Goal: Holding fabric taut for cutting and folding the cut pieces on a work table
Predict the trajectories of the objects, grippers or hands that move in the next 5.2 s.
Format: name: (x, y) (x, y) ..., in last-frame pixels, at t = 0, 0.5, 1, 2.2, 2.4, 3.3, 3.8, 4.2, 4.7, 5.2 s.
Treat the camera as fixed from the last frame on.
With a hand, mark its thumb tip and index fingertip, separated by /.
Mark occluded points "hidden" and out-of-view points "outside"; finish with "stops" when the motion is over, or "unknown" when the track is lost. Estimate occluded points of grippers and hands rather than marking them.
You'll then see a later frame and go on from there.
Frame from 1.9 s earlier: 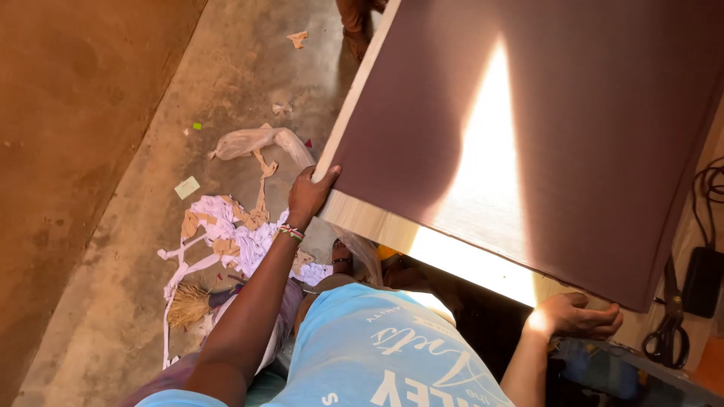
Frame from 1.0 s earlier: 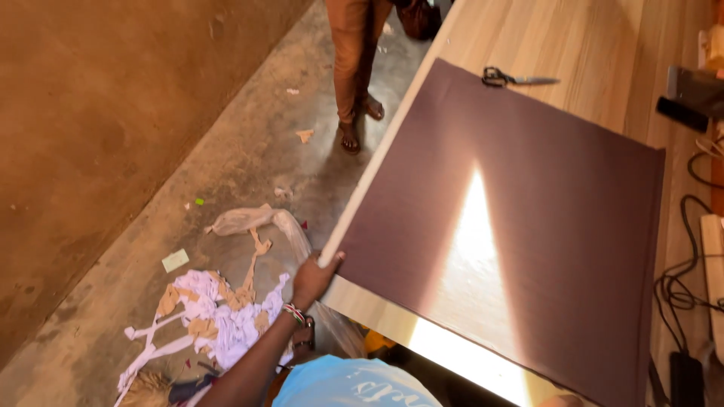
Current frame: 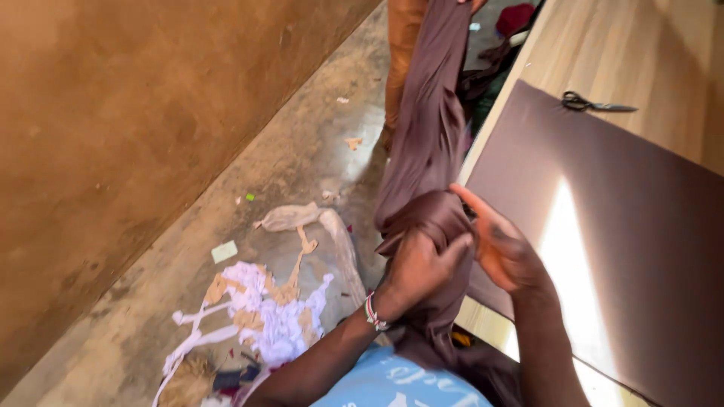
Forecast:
long brown satin fabric: (428, 181) (413, 142) (377, 198) (451, 171) (442, 186) (433, 183) (434, 163) (444, 150) (442, 165) (433, 174)
left hand: (463, 235)/(453, 238) (391, 297)/(391, 290) (197, 244)/(204, 234) (412, 287)/(425, 268) (398, 282)/(395, 272) (404, 241)/(402, 235) (422, 245)/(416, 249) (423, 256)/(425, 258) (424, 261)/(430, 263) (413, 262)/(422, 257)
right hand: (489, 222)/(451, 193) (417, 272)/(409, 268) (419, 354)/(416, 355) (431, 323)/(422, 323) (437, 298)/(430, 303) (469, 275)/(473, 270) (427, 264)/(432, 261) (425, 270)/(436, 268) (429, 275)/(434, 273) (427, 275)/(425, 269)

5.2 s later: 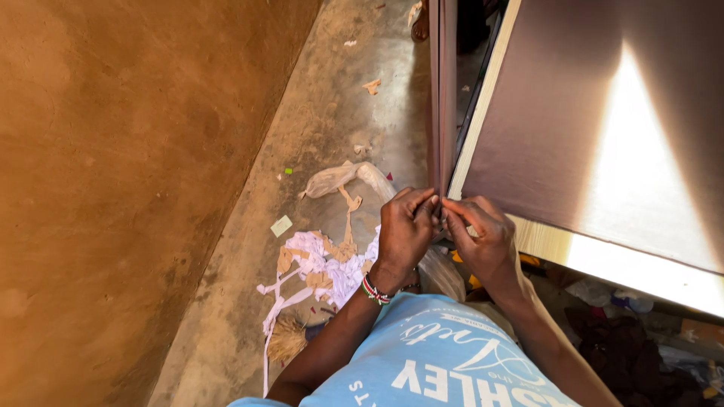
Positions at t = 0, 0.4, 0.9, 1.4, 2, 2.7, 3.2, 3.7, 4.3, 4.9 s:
long brown satin fabric: (442, 96) (436, 106) (428, 84) (440, 35) (431, 94) (394, 95) (181, 45) (310, 68) (625, 111) (688, 132)
left hand: (433, 199)/(441, 191) (427, 201)/(436, 198) (420, 205)/(430, 205) (425, 211)/(436, 210) (424, 213)/(438, 211) (356, 165)/(359, 183) unknown
right hand: (446, 209)/(443, 203) (433, 215)/(431, 209) (431, 218)/(428, 214) (434, 222)/(435, 215) (429, 216)/(424, 213) (413, 198)/(411, 193) (390, 235)/(380, 230) (500, 250)/(492, 238) outside outside

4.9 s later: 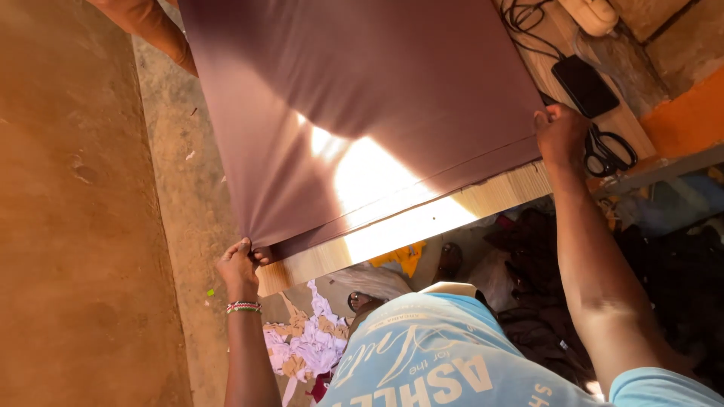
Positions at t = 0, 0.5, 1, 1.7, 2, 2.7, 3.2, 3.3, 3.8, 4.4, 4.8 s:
long brown satin fabric: (362, 107) (373, 116) (374, 126) (383, 132) (365, 81) (359, 95) (350, 99) stops
left hand: (247, 241)/(247, 245) (257, 244)/(251, 246) (261, 250)/(254, 253) (262, 252)/(253, 256) stops
right hand: (535, 117)/(544, 115) (554, 127)/(555, 123) (559, 138)/(562, 139) (566, 143)/(562, 143) (563, 147)/(568, 139) (497, 158)/(504, 137) stops

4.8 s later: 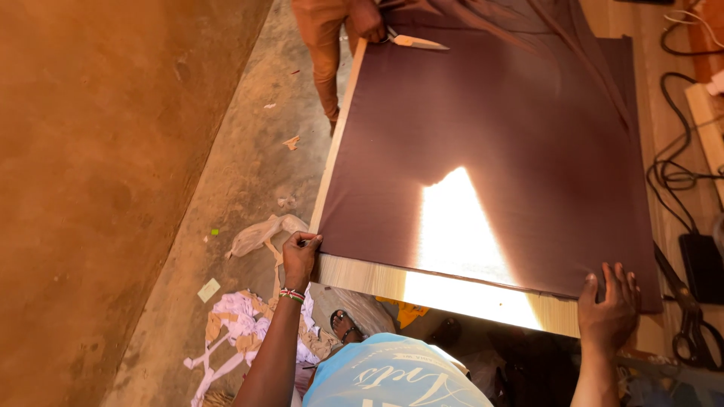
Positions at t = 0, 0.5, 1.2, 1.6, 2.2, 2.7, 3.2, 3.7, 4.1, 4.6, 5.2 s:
left hand: (320, 236)/(316, 239) (320, 237)/(314, 236) (310, 244)/(307, 243) (303, 251)/(298, 250) (318, 242)/(314, 241) (324, 238)/(320, 240) stops
right hand: (594, 279)/(606, 266) (606, 270)/(622, 258) (609, 150)/(619, 140) (609, 180)/(620, 167) (620, 266)/(626, 250) (622, 271)/(628, 257) stops

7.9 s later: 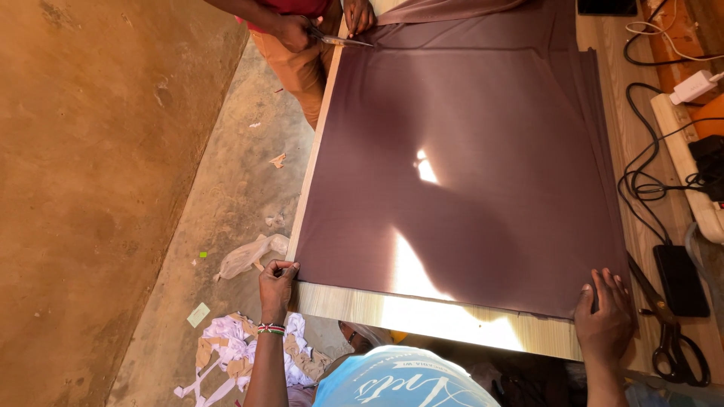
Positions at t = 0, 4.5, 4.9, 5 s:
right hand: (589, 287)/(594, 272) (595, 145)/(591, 134) (593, 156)/(594, 143) (586, 171)/(587, 153)

